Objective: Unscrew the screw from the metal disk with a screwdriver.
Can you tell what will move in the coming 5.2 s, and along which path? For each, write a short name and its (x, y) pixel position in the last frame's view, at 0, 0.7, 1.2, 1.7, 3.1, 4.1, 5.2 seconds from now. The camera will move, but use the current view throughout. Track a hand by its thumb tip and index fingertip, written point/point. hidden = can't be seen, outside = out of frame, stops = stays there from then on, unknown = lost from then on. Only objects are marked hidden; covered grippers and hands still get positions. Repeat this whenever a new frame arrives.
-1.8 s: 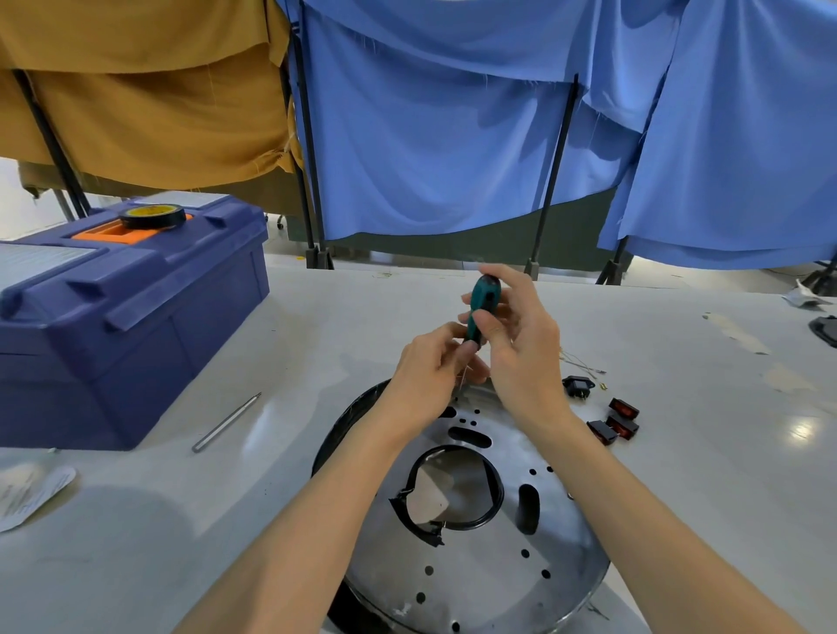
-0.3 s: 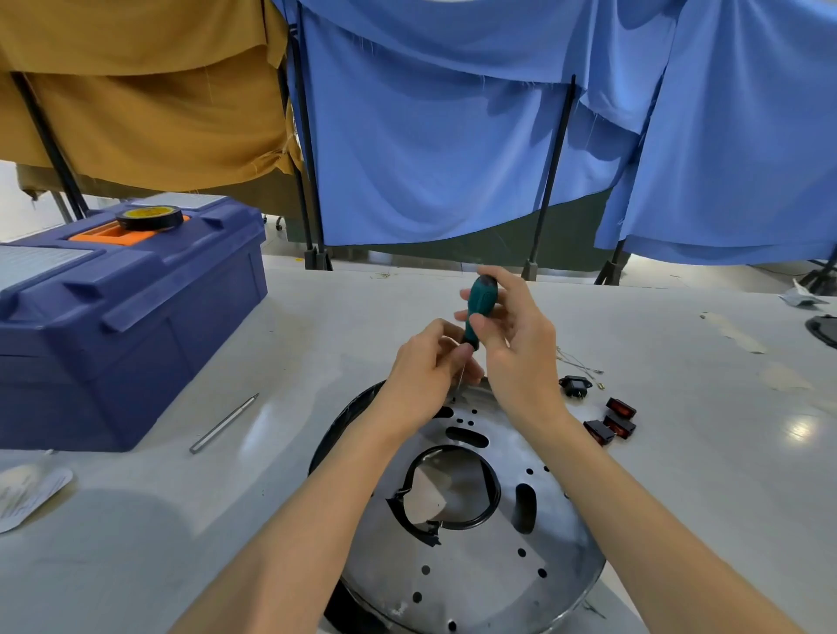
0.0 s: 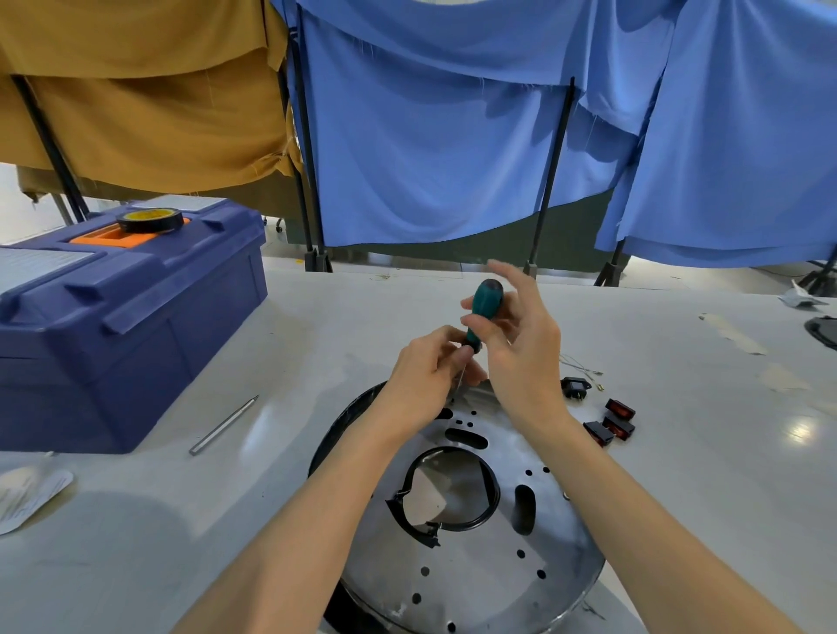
teal-handled screwdriver: (477, 329) (474, 329) (474, 327) (527, 305) (496, 366) (516, 345) (620, 384)
small silver screw: (454, 405) (454, 405) (454, 405) hidden hidden (478, 359) hidden
left hand: (469, 343)/(481, 342) (464, 337)/(482, 339) (463, 343)/(472, 343) (440, 382)/(459, 380) (440, 393)/(455, 392) (469, 343)/(476, 340) (445, 377)/(438, 372)
right hand: (470, 319)/(486, 266) (468, 318)/(489, 260) (476, 320)/(481, 266) (527, 287)/(550, 241) (492, 380)/(483, 366) (478, 372)/(496, 356) (600, 411)/(615, 413)

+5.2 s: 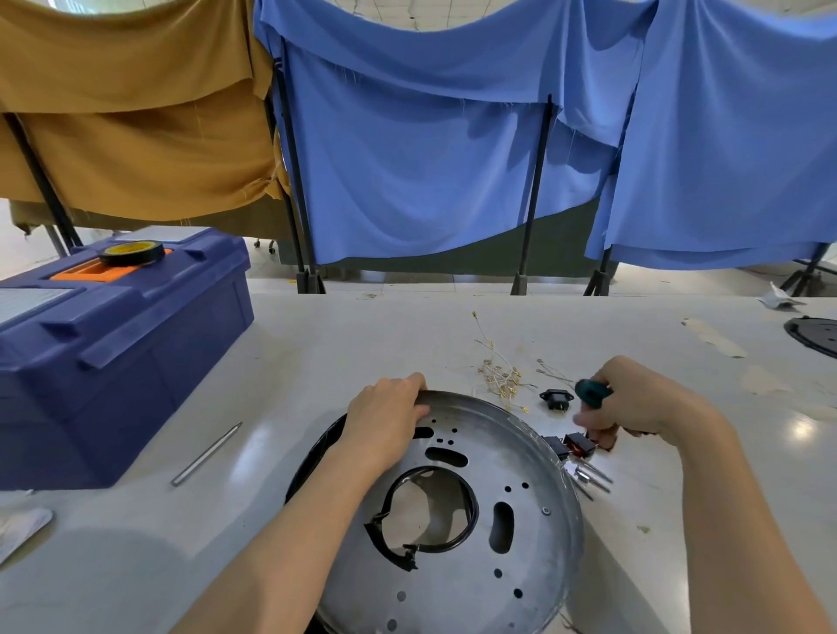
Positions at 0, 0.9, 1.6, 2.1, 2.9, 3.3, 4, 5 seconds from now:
teal-handled screwdriver: (596, 395) (525, 396) (451, 429) (510, 393) (582, 394) (520, 416) (514, 394) (487, 375)
perforated metal disk: (437, 526) (406, 505) (300, 495) (314, 508) (384, 531) (396, 513) (441, 537) (453, 557)
small silver screw: (545, 511) (524, 467) (419, 436) (438, 467) (501, 523) (494, 464) (452, 432) (432, 435)
left hand: (425, 395)/(419, 390) (389, 366)/(384, 365) (289, 367)/(286, 366) (313, 375)/(308, 372) (381, 395)/(379, 394) (351, 398)/(345, 392) (412, 405)/(376, 405) (423, 405)/(390, 428)
right hand: (579, 422)/(594, 424) (525, 426)/(526, 426) (447, 443)/(454, 436) (501, 415)/(509, 408) (550, 420)/(590, 412) (507, 466)/(532, 444) (498, 423)/(495, 413) (485, 323)/(487, 363)

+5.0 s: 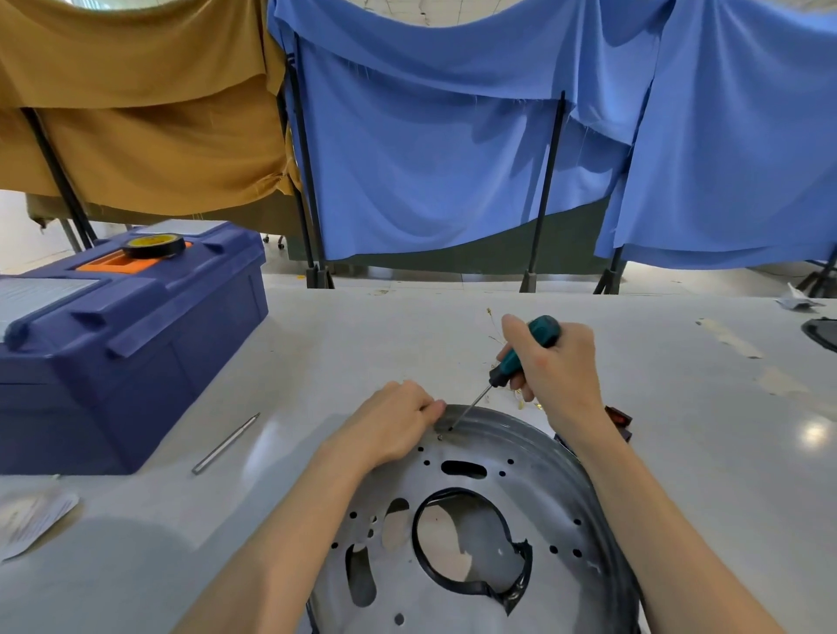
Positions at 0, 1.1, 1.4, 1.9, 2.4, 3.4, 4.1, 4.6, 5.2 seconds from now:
teal-handled screwdriver: (506, 370) (455, 356) (447, 358) (451, 362) stops
left hand: (440, 399)/(408, 421) (465, 370)/(480, 353) (462, 360)/(473, 344) (459, 372)/(454, 373) (461, 378)/(466, 361) (444, 358)/(465, 360) (456, 365)/(463, 359) (453, 361)/(470, 355) (463, 376)/(457, 364)
right hand: (504, 318)/(506, 358) (420, 319)/(443, 324) (433, 328)/(442, 301) (447, 339)/(440, 304) (465, 332)/(448, 291) (457, 336)/(435, 298) (448, 341)/(433, 291) (454, 339)/(434, 300) (426, 338)/(430, 305)

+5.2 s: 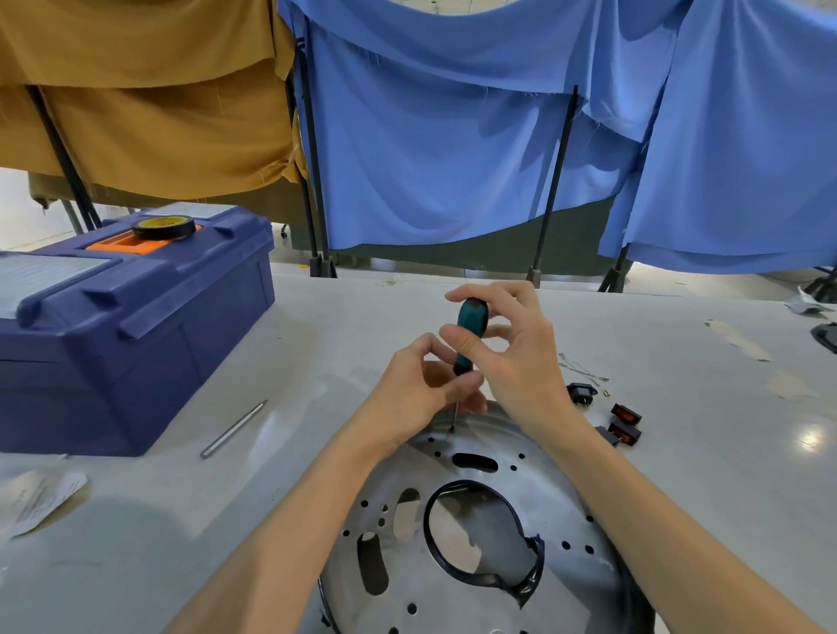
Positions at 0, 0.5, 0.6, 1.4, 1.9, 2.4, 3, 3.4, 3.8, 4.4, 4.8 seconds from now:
left hand: (477, 368)/(471, 356) (474, 358)/(482, 349) (461, 352)/(481, 348) (470, 359)/(484, 349) (466, 361)/(478, 354) (463, 357)/(480, 356) (471, 361)/(478, 358) (467, 366)/(469, 367) (473, 363)/(478, 349) (466, 352)/(485, 356) (461, 354)/(480, 367)
right hand: (442, 328)/(449, 295) (455, 320)/(460, 277) (474, 321)/(463, 277) (455, 321)/(468, 271) (477, 320)/(462, 276) (466, 330)/(466, 273) (446, 326)/(451, 294) (448, 328)/(453, 295) (446, 329)/(453, 294) (473, 324)/(466, 277) (470, 329)/(463, 282)

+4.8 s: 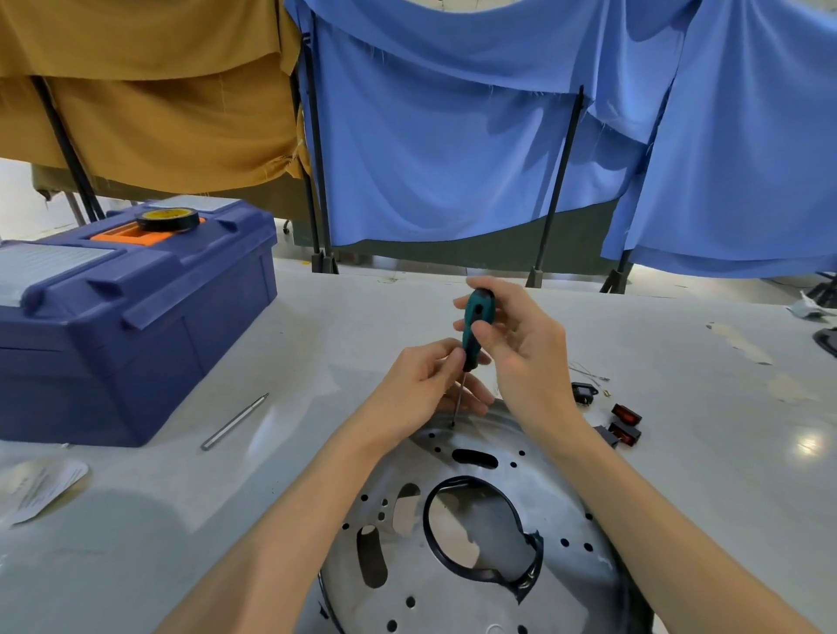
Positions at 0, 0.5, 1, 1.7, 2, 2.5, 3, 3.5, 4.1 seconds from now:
teal-handled screwdriver: (471, 349) (470, 350) (470, 350) (469, 349) (468, 351) (506, 331) (508, 391) stops
left hand: (463, 350)/(482, 364) (480, 366)/(477, 346) (465, 344)/(485, 351) (482, 360)/(486, 347) (478, 362)/(475, 345) (467, 389)/(469, 355) (464, 391)/(471, 371) (455, 407)/(456, 405) (426, 427)/(425, 449)
right hand: (473, 326)/(467, 278) (451, 326)/(460, 285) (466, 323)/(479, 267) (462, 325)/(470, 274) (454, 327)/(464, 278) (506, 294)/(518, 256) (487, 414)/(492, 399) (507, 409)/(495, 412) (510, 407)/(497, 411)

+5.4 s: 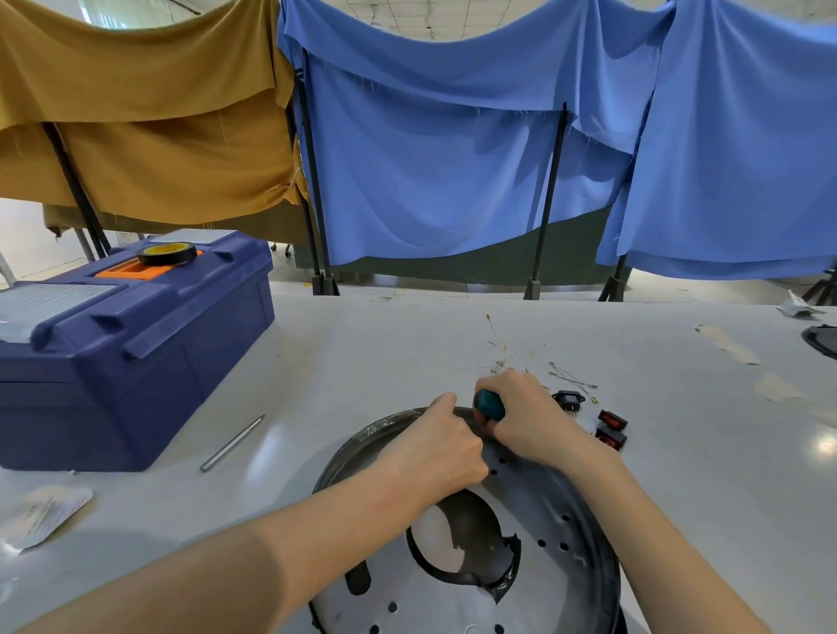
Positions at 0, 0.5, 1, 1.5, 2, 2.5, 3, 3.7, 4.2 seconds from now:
teal-handled screwdriver: (492, 407) (491, 405) (495, 403) (491, 357) (478, 383) (475, 384) (468, 383) (443, 364) (442, 365)
left hand: (445, 448)/(441, 472) (453, 440)/(447, 438) (432, 436)/(434, 402) (428, 443)/(434, 420) (425, 441)/(433, 422) (425, 442)/(433, 420) (437, 433)/(438, 393) (446, 368)/(454, 354) (444, 368)/(454, 367)
right hand: (498, 420)/(481, 420) (499, 418)/(484, 419) (486, 421)/(479, 420) (488, 307)/(493, 360) (464, 342)/(479, 384) (462, 345)/(479, 387) (453, 347)/(471, 387) (427, 346)/(448, 309) (447, 343)/(437, 296)

